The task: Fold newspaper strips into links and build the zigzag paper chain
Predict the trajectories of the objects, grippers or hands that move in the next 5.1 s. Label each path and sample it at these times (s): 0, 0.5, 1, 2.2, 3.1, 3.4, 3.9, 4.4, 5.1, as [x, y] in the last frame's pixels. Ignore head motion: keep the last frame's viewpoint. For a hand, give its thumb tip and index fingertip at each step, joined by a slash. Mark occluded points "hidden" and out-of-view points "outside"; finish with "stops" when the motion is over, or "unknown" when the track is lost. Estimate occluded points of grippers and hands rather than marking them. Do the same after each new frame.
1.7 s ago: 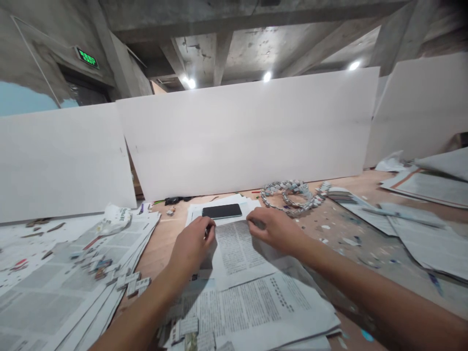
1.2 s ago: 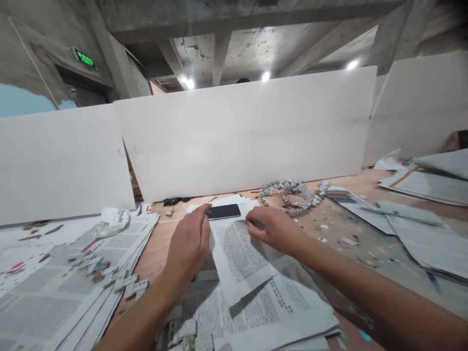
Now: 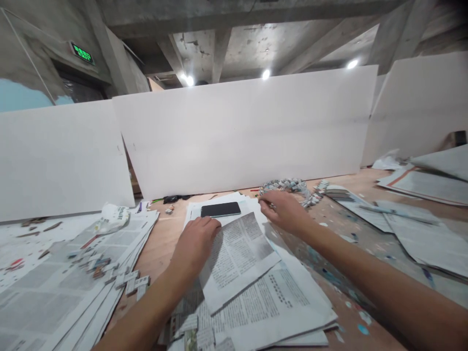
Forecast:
small newspaper sheet: [238, 260] [235, 281] [256, 237] [246, 277] [236, 275] [237, 283] [243, 287] [243, 284] [240, 282]
clear plastic ruler: hidden hidden hidden hidden [268, 233] [265, 242] [261, 256] [260, 240] [264, 240]
left hand: [218, 229]/[221, 234] [226, 238]/[229, 241] [192, 231]/[188, 225] [242, 259]/[236, 232] [228, 245]/[231, 251] [227, 251]/[235, 252] [237, 263]/[242, 260] [236, 250]/[242, 257] [235, 245]/[236, 256]
right hand: [257, 205]/[257, 208] [238, 237]/[242, 245] [260, 211]/[260, 218] [246, 209]/[251, 211] [271, 209]/[276, 212] [265, 227]/[263, 220] [255, 249]/[258, 250] [275, 237]/[267, 235] [297, 233]/[284, 242]

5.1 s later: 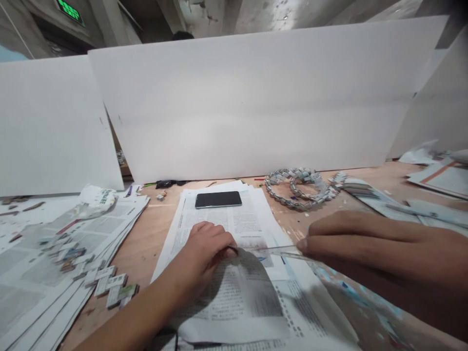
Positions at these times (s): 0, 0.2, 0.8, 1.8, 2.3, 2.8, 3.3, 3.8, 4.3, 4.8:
small newspaper sheet: [234, 297] [234, 298] [234, 300] [234, 299] [235, 299] [235, 296] [238, 284] [248, 283] [266, 242] [263, 215]
clear plastic ruler: [274, 251] [275, 251] [271, 252] [272, 253] [270, 254] [262, 248] [259, 225] [269, 214] [278, 196] [289, 185]
zigzag paper chain: [115, 289] [115, 289] [115, 289] [115, 289] [115, 289] [115, 289] [115, 289] [115, 289] [115, 289] [133, 303]
left hand: [231, 247]/[232, 261] [232, 248]/[231, 262] [234, 249]/[233, 263] [231, 248]/[233, 264] [235, 249]/[232, 264] [243, 248]/[247, 254] [238, 222]/[241, 230] [261, 199]/[261, 208] [241, 241]/[246, 225] outside
right hand: [329, 248]/[306, 259] [329, 249]/[305, 260] [326, 252]/[301, 264] [326, 255]/[305, 267] [318, 253]/[295, 267] [278, 243]/[270, 243] [267, 227]/[258, 224] [273, 224]/[265, 230] [286, 206]/[280, 211] [297, 189]/[288, 193]

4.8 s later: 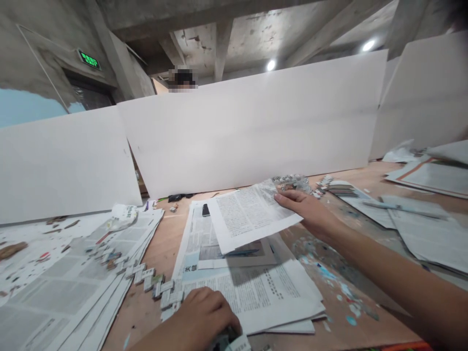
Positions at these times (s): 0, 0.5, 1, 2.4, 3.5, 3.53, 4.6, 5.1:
small newspaper sheet: [252, 215] [259, 201] [263, 296] [268, 302] [266, 288] [266, 289] [273, 286] [273, 281]
clear plastic ruler: [269, 192] [278, 182] [253, 248] [251, 260] [246, 253] [246, 253] [241, 255] [240, 252]
zigzag paper chain: [162, 289] [148, 278] [156, 272] stops
left hand: outside/[235, 337] [234, 281]/[226, 264] [246, 245]/[247, 258] [252, 245]/[251, 247] [239, 244]/[240, 248] [239, 245]/[241, 249] [236, 243]/[240, 247] [245, 250]/[244, 246]
right hand: [273, 195]/[270, 198] [281, 185]/[279, 187] [266, 274]/[268, 276] [262, 286]/[273, 287] [252, 271]/[268, 275] [252, 270]/[268, 274] [254, 258]/[264, 264] [252, 253]/[259, 258]

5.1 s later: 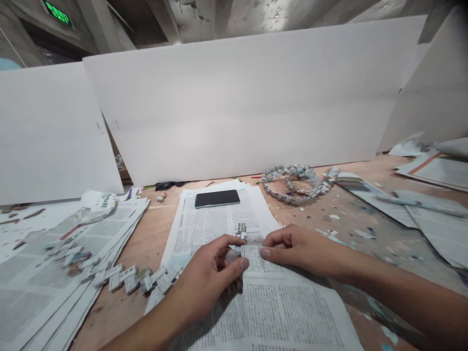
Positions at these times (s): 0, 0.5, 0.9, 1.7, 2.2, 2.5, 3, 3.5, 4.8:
small newspaper sheet: [287, 300] [285, 297] [285, 295] [285, 290] [290, 289] [284, 286] [292, 281] [277, 278] [275, 232]
clear plastic ruler: [241, 257] [235, 263] [234, 252] [235, 258] [235, 262] [232, 257] [236, 262] hidden [240, 262]
left hand: [249, 256]/[246, 248] [237, 247]/[244, 247] [230, 239]/[234, 237] [235, 243]/[235, 252] [229, 241]/[226, 254] [233, 242]/[232, 254] [229, 240]/[226, 254] [235, 242]/[236, 247] [217, 247]/[243, 254]
right hand: [259, 261]/[265, 265] [271, 262]/[285, 264] [268, 253]/[281, 256] [267, 246]/[276, 249] [271, 242]/[280, 244] [265, 239]/[276, 243] [270, 231]/[277, 236] [265, 229]/[270, 234] [286, 208]/[291, 215]

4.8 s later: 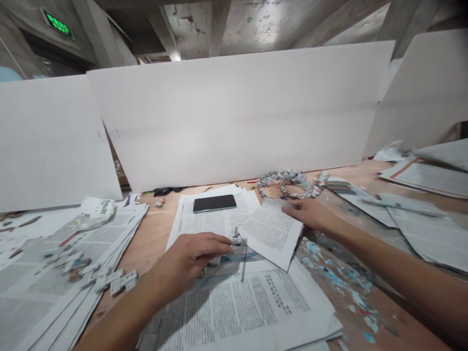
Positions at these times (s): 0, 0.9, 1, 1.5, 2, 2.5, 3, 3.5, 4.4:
small newspaper sheet: [271, 234] [271, 235] [271, 235] [272, 235] [268, 232] [264, 237] [260, 251] [258, 264] [227, 314]
clear plastic ruler: [238, 261] [241, 267] [242, 267] [244, 269] [237, 256] [223, 244] hidden hidden [235, 253]
left hand: [217, 249]/[240, 254] [210, 255]/[240, 262] [210, 255]/[240, 262] [209, 257]/[240, 262] [226, 247]/[233, 245] [219, 236]/[216, 224] [216, 228]/[213, 221] [217, 223]/[213, 231] [242, 258]/[241, 238]
right hand: [280, 211]/[285, 218] [281, 211]/[288, 220] [281, 212]/[288, 220] [281, 210]/[288, 220] [278, 209]/[283, 217] [273, 219]/[273, 221] [281, 237]/[264, 232] [290, 261]/[274, 262] [238, 270]/[250, 277]

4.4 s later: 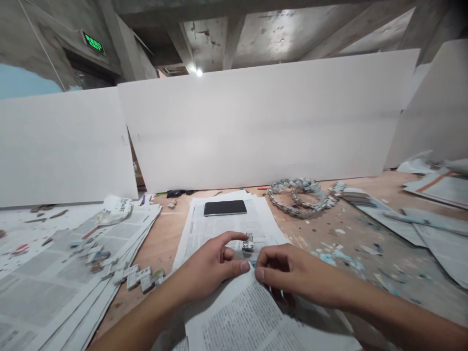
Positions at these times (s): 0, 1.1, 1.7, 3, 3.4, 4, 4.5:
small newspaper sheet: [238, 317] [241, 312] [242, 311] [239, 309] [243, 309] [241, 306] [249, 303]
clear plastic ruler: [247, 257] [249, 257] [252, 259] [254, 259] [257, 257] [255, 252] [257, 249]
left hand: [254, 263]/[252, 243] [256, 274]/[255, 256] [252, 280]/[238, 290] [254, 270]/[233, 280] [256, 270]/[235, 282] [251, 264]/[234, 275] [248, 260]/[233, 273]
right hand: [249, 275]/[262, 283] [251, 263]/[262, 279] [254, 254]/[269, 273] [258, 259]/[281, 273] [263, 255]/[287, 270] [263, 254]/[285, 269] [266, 248]/[288, 262]

